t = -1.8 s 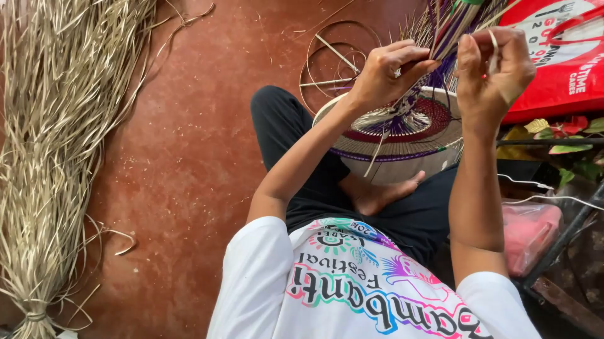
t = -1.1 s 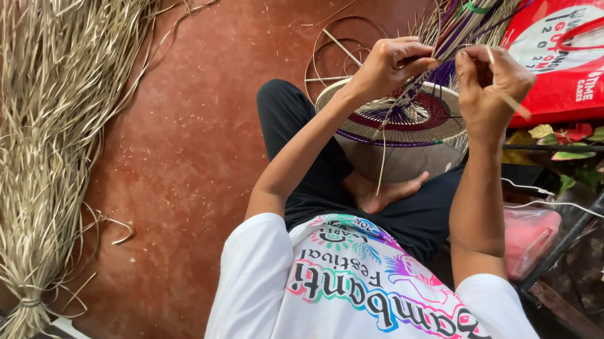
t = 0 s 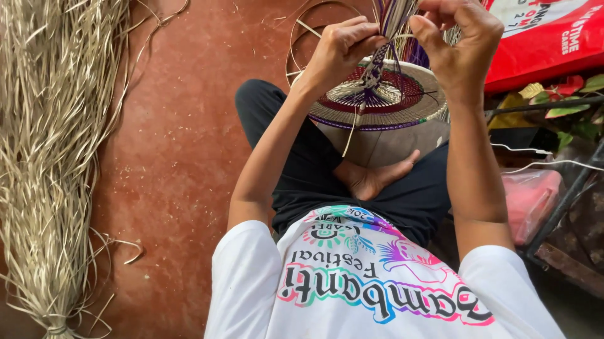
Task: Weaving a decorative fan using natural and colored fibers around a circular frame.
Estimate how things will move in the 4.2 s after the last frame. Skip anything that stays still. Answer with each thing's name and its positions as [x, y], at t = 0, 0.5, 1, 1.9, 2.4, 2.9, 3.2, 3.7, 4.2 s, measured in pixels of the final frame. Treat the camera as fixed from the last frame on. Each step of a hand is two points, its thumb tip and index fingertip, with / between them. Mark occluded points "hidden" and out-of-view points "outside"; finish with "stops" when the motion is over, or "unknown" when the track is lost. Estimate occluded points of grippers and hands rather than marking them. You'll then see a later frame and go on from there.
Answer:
round woven fan with fiber-bundle handle: [371, 85] [362, 84] [369, 86] [363, 92] [364, 93] [359, 96] [354, 95] stops
left hand: [386, 44]/[388, 31] [383, 41]/[382, 31] [383, 56]/[378, 40] [367, 58]/[359, 52] [373, 63]/[366, 54] [360, 61]/[343, 63] [364, 71]/[353, 65] [345, 56]/[349, 44] [345, 65]/[342, 63]
right hand: [413, 15]/[418, 8] [374, 76]/[377, 87] [397, 59]/[399, 60] [366, 100]/[373, 82] [381, 62]/[384, 52] [358, 73]/[366, 55] [378, 58]/[375, 59] [354, 75]/[365, 86] [355, 62]/[364, 68]

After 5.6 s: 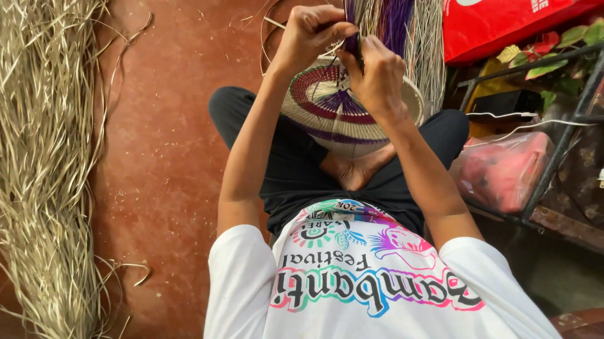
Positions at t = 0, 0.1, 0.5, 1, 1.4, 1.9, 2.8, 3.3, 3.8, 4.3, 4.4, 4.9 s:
round woven fan with fiber-bundle handle: [343, 89] [344, 88] [349, 89] [350, 91] [337, 95] [344, 96] [340, 102] [334, 107] [323, 107] [331, 110] [327, 107] [359, 126]
left hand: [355, 30]/[352, 26] [356, 35]/[359, 17] [355, 37]/[354, 35] [356, 38]/[355, 38] [357, 38]/[351, 36] [351, 59]/[331, 57] [345, 59]/[331, 58] [327, 71]/[328, 66] [315, 65]/[305, 67] [334, 65]/[324, 69] [318, 58]/[309, 67] [322, 82]/[321, 67]
right hand: [338, 50]/[350, 50] [338, 53]/[355, 55] [371, 22]/[372, 17] [377, 31]/[380, 38] [342, 90]/[339, 89] [356, 66]/[358, 72] [352, 74]/[362, 63] [336, 63]/[344, 30] [325, 80]/[325, 69] [355, 57]/[344, 55] [393, 53]/[376, 63] [325, 101]/[343, 89]

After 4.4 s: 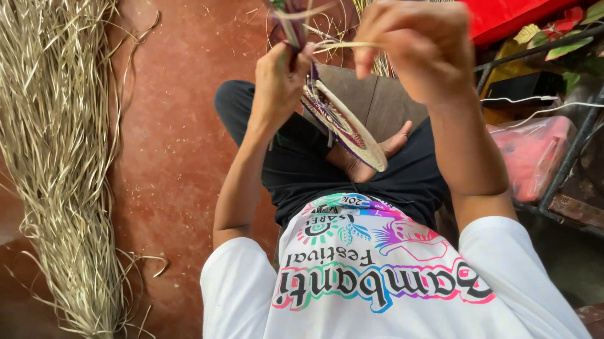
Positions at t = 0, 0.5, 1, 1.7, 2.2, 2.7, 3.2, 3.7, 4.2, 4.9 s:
round woven fan with fiber-bundle handle: [321, 102] [358, 117] [366, 121] [370, 118] [367, 115] [364, 113] [363, 114] [367, 113] [368, 109] [339, 103]
left hand: [310, 50]/[303, 60] [316, 75]/[313, 60] [360, 70]/[358, 65] [365, 72]/[362, 65] [362, 66]/[357, 59] [361, 53]/[348, 62] [363, 56]/[341, 60] [367, 55]/[346, 67] [361, 47]/[351, 55] [310, 51]/[309, 52]
right hand: [381, 41]/[364, 53] [321, 94]/[340, 80] [349, 95]/[378, 102] [363, 52]/[362, 59] [365, 83]/[378, 79] [396, 43]/[391, 51] [371, 67]/[379, 72] [372, 38]/[377, 16] [401, 49]/[399, 46] [347, 105]/[344, 98]

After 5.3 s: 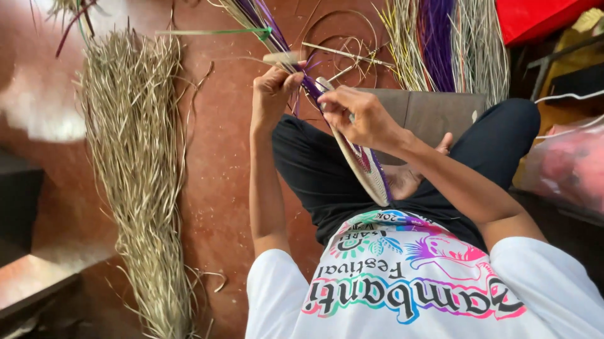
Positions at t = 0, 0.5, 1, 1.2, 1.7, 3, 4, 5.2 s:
round woven fan with fiber-bundle handle: [338, 127] [339, 134] [334, 127] [334, 131] [335, 118] [377, 126] [381, 138] [391, 126]
left hand: [302, 76]/[303, 67] [306, 93]/[307, 80] [291, 85]/[298, 78] [293, 80]/[291, 81] [305, 100]/[306, 91] [360, 77]/[358, 73] [364, 68]/[358, 77] [379, 74]/[365, 88]
right hand: [330, 116]/[319, 103] [299, 108]/[292, 108] [313, 111]/[310, 114] [314, 125]/[310, 127] [299, 91]/[290, 94] [359, 81]/[364, 82] [352, 123]/[355, 120] [393, 55]/[398, 62]

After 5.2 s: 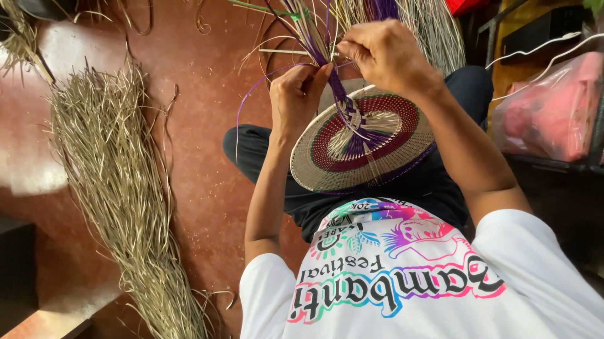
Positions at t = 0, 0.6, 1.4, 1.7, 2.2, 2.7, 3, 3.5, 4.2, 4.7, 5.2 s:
round woven fan with fiber-bundle handle: [353, 119] [348, 118] [323, 104] [313, 81] [323, 108] [323, 112] [321, 112] [318, 103] [322, 103] [330, 119] [348, 126]
left hand: [329, 69]/[320, 85] [330, 65]/[314, 79] [287, 58]/[287, 70] [276, 41]/[279, 49] [310, 72]/[310, 78] [303, 74]/[300, 65] [308, 79]/[299, 83] [298, 74]/[291, 88] [294, 80]/[288, 80] [290, 83]/[300, 76] [316, 78]/[319, 76]
right hand: [342, 47]/[348, 53] [347, 81]/[351, 94] [423, 17]/[382, 28] [408, 36]/[388, 45] [309, 61]/[299, 27] [305, 100]/[309, 105] [291, 65]/[297, 72] [281, 61]/[286, 62] [306, 73]/[323, 79] [293, 55]/[294, 53] [330, 101]/[342, 89]

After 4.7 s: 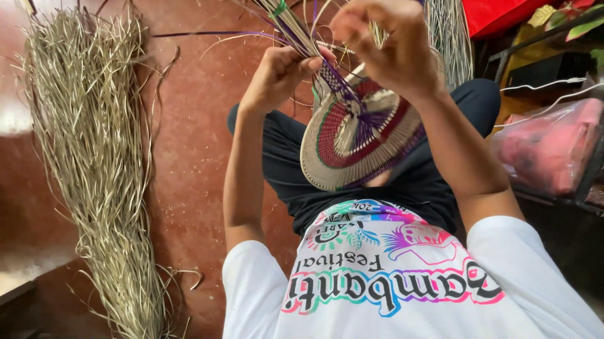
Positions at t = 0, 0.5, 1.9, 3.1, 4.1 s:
round woven fan with fiber-bundle handle: [356, 107] [365, 121] stops
left hand: [320, 64]/[330, 59] [344, 65]/[346, 64] [361, 71]/[352, 67] [357, 68]/[353, 66] [356, 64]/[356, 63]
right hand: [339, 30]/[336, 30] [350, 92]/[363, 83] [358, 49]/[358, 54] [369, 68]/[370, 68] [368, 82]/[366, 82]

